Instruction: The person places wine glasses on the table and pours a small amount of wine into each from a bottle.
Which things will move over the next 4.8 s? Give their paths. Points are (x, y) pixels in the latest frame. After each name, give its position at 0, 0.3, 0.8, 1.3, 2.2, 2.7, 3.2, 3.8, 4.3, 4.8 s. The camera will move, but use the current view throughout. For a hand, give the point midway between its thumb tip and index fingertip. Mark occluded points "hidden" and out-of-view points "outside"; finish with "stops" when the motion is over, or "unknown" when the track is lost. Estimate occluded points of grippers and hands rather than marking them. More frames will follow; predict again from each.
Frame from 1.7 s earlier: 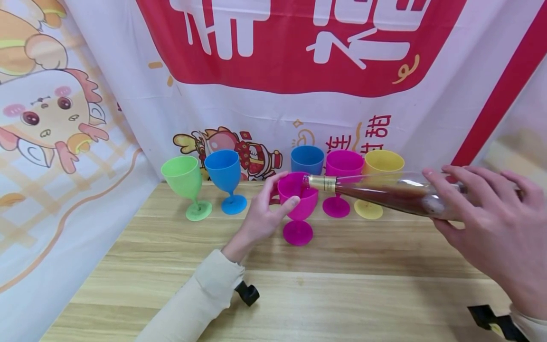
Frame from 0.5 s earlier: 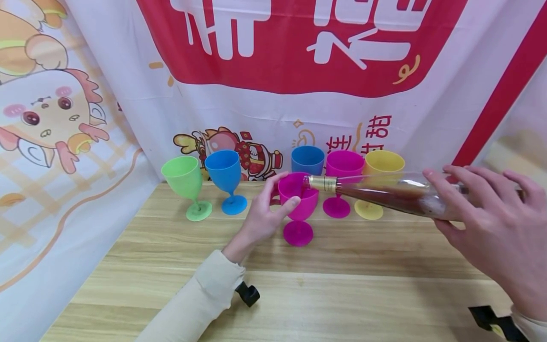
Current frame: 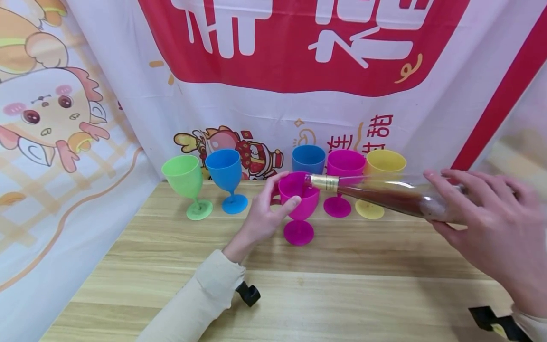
clear glass wine bottle: (402, 195) (399, 198) (396, 201) (386, 203) (388, 203) (393, 200) stops
pink plastic goblet: (299, 204) (299, 204) (298, 204) (298, 204) (274, 192) (270, 183) (272, 176) (271, 173) stops
left hand: (289, 185) (289, 185) (288, 184) (288, 184) (265, 171) (262, 163) (262, 157) (261, 155) (258, 164) (226, 180)
right hand: (424, 197) (421, 201) (414, 208) (398, 215) stops

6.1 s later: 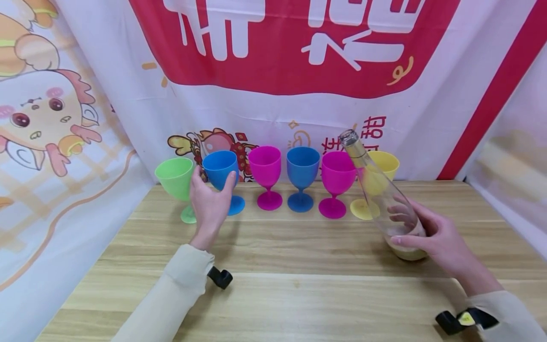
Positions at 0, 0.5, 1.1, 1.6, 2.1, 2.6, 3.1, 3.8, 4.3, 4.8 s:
clear glass wine bottle: (385, 201) (387, 201) (389, 201) (387, 199) (376, 204) (366, 194) (352, 181) (348, 181) (347, 183) (348, 185)
blue plastic goblet: (222, 176) (222, 177) (227, 183) (239, 190) (254, 196) (260, 198) stops
left hand: (212, 168) (213, 161) (215, 164) (227, 171) (245, 176) (252, 177) stops
right hand: (389, 214) (389, 214) (387, 217) (386, 216) (381, 217) (379, 206) (373, 194) (368, 189) stops

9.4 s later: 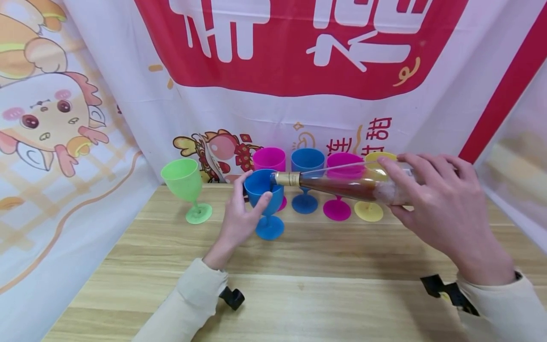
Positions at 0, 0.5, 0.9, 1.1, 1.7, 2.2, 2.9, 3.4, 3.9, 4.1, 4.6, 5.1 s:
clear glass wine bottle: (360, 182) (359, 182) (360, 181) (361, 181) (359, 181) (350, 186) (325, 195) (319, 202) (323, 204) (325, 204) stops
blue plastic goblet: (266, 200) (266, 200) (266, 201) (266, 201) (266, 200) (265, 200) (253, 197) (244, 192) (239, 187) (236, 185) (234, 181) (234, 181)
left hand: (257, 181) (257, 181) (257, 181) (257, 181) (257, 180) (255, 179) (242, 175) (233, 172) (228, 167) (226, 165) (222, 162) (219, 181)
right hand: (382, 185) (381, 184) (381, 184) (382, 183) (382, 185) (373, 193) (349, 203) (332, 210) (329, 213) (331, 213) (336, 214) (334, 217)

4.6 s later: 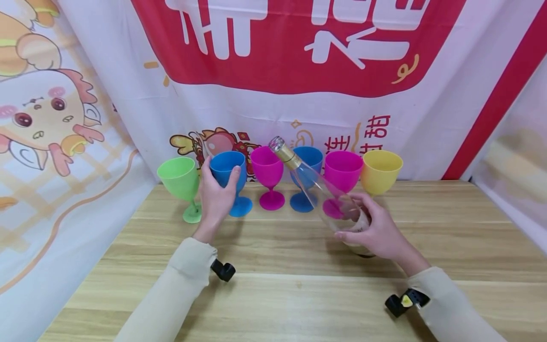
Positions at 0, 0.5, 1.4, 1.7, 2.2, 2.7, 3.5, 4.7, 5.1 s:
green plastic goblet: (183, 186) (183, 186) (183, 186) (183, 186) (182, 186) (184, 190) (207, 202) (247, 207) (251, 208)
left hand: (219, 161) (216, 179) (161, 178) (166, 175) (168, 170) (170, 170) (193, 182) (236, 187) (242, 187)
right hand: (334, 212) (333, 216) (333, 216) (334, 215) (335, 214) (335, 215) (340, 205) (355, 198) (359, 196)

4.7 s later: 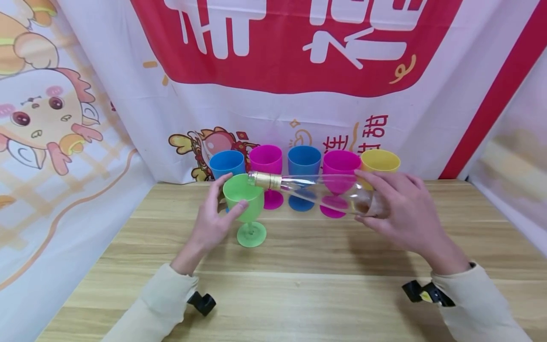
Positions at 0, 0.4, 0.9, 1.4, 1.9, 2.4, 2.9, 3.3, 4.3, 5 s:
clear glass wine bottle: (329, 192) (335, 192) (338, 190) (341, 188) (343, 187) (344, 186) (347, 185) (349, 184) (355, 180) (358, 178)
right hand: (353, 197) (357, 195) (362, 195) (362, 195) (362, 192) (363, 191) (364, 191) (364, 189) (366, 183) (364, 179)

